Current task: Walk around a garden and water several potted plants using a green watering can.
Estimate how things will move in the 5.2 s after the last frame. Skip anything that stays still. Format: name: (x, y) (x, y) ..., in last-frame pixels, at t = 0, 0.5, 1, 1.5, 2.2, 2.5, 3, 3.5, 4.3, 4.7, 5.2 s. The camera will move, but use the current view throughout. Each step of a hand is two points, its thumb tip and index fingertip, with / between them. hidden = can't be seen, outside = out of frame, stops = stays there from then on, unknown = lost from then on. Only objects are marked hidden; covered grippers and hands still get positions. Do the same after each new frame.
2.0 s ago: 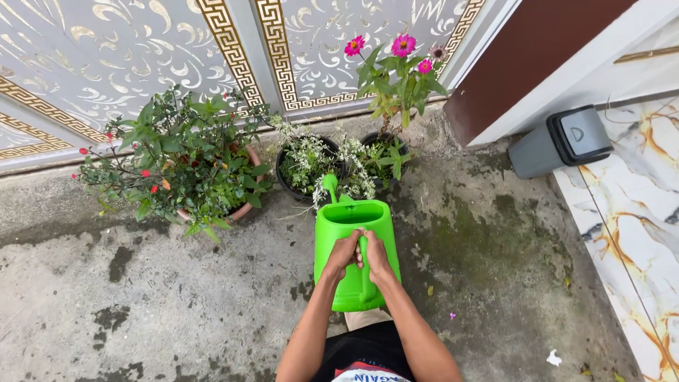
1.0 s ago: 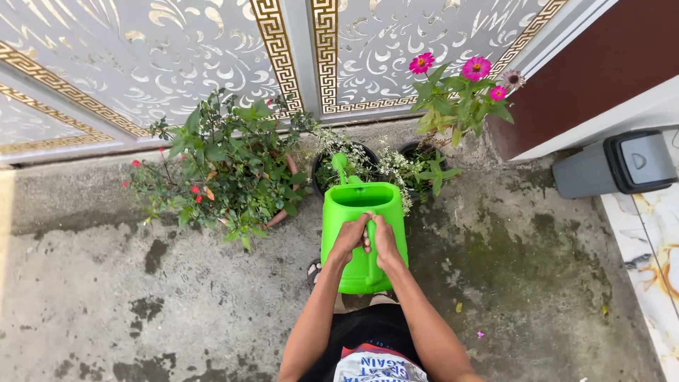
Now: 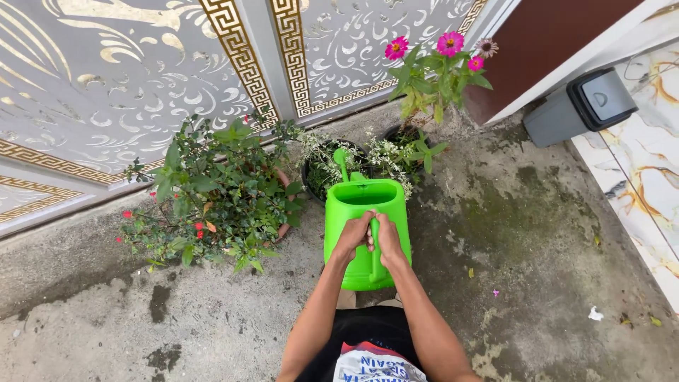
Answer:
green watering can: (366, 230) (414, 230) (493, 242) (497, 192) (502, 176) (519, 167) (541, 173) (523, 193) (480, 195) (438, 200) (410, 202)
left hand: (373, 210)/(369, 231) (420, 217)/(417, 240) (498, 224)/(492, 246) (501, 173)/(496, 193) (506, 153)/(503, 172) (521, 146)/(520, 167) (534, 154)/(539, 173) (515, 172)/(525, 191) (471, 176)/(481, 194) (428, 182)/(437, 200) (403, 181)/(410, 200)
right hand: (379, 213)/(370, 225) (428, 221)/(417, 234) (507, 227)/(495, 241) (510, 175)/(500, 187) (514, 154)/(508, 169) (529, 147)/(525, 164) (544, 153)/(543, 171) (522, 169)/(523, 186) (478, 174)/(480, 191) (436, 180)/(439, 197) (410, 179)/(410, 196)

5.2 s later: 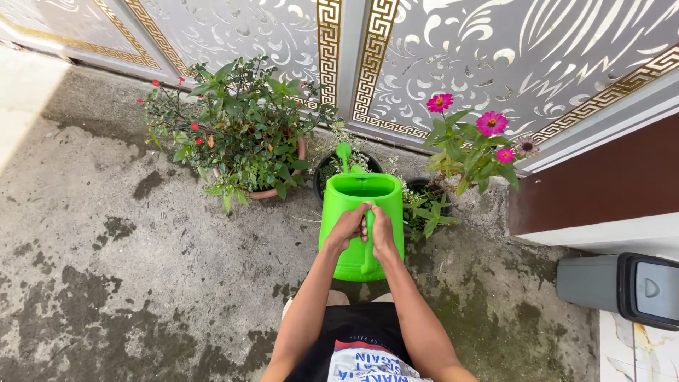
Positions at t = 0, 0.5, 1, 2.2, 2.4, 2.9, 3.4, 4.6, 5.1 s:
green watering can: (362, 224) (384, 239) (434, 276) (379, 216) (374, 202) (393, 175) (409, 186) (460, 279) (442, 267)
left hand: (368, 202)/(363, 222) (387, 216)/(387, 238) (428, 252)/(433, 273) (386, 197)/(383, 216) (380, 182)/(377, 202) (388, 158)/(391, 176) (403, 169)/(409, 187) (450, 258)/(457, 278) (433, 246)/(443, 265)
right hand: (375, 204)/(365, 219) (395, 218)/(388, 235) (439, 253)/(435, 269) (393, 199)/(384, 213) (387, 183)/(379, 199) (396, 154)/(392, 170) (410, 167)/(409, 185) (459, 257)/(460, 275) (441, 244)/(444, 262)

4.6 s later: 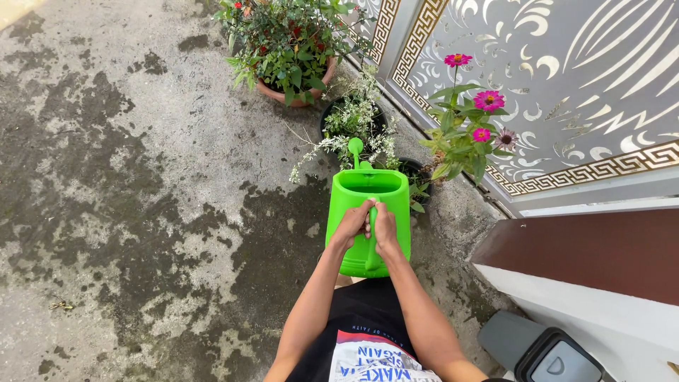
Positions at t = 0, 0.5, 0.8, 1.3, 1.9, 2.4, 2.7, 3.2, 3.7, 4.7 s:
green watering can: (368, 220) (360, 202) (367, 180) (383, 142) (328, 113) (306, 92) (290, 89) (295, 83) (324, 74) (334, 67)
left hand: (372, 199)/(367, 219) (364, 182)/(362, 201) (371, 160)/(369, 181) (381, 124)/(382, 142) (329, 94)/(332, 115) (309, 74)/(307, 96) (296, 70)/(293, 91) (301, 65)/(297, 85) (325, 55)/(323, 77) (335, 48)/(335, 72)
right hand: (379, 200)/(369, 215) (372, 182)/(364, 199) (379, 161)/(371, 178) (389, 123)/(382, 140) (337, 92)/(332, 112) (315, 74)/(306, 94) (304, 72)/(295, 90) (308, 65)/(299, 83) (332, 54)/(324, 74) (345, 48)/(336, 68)

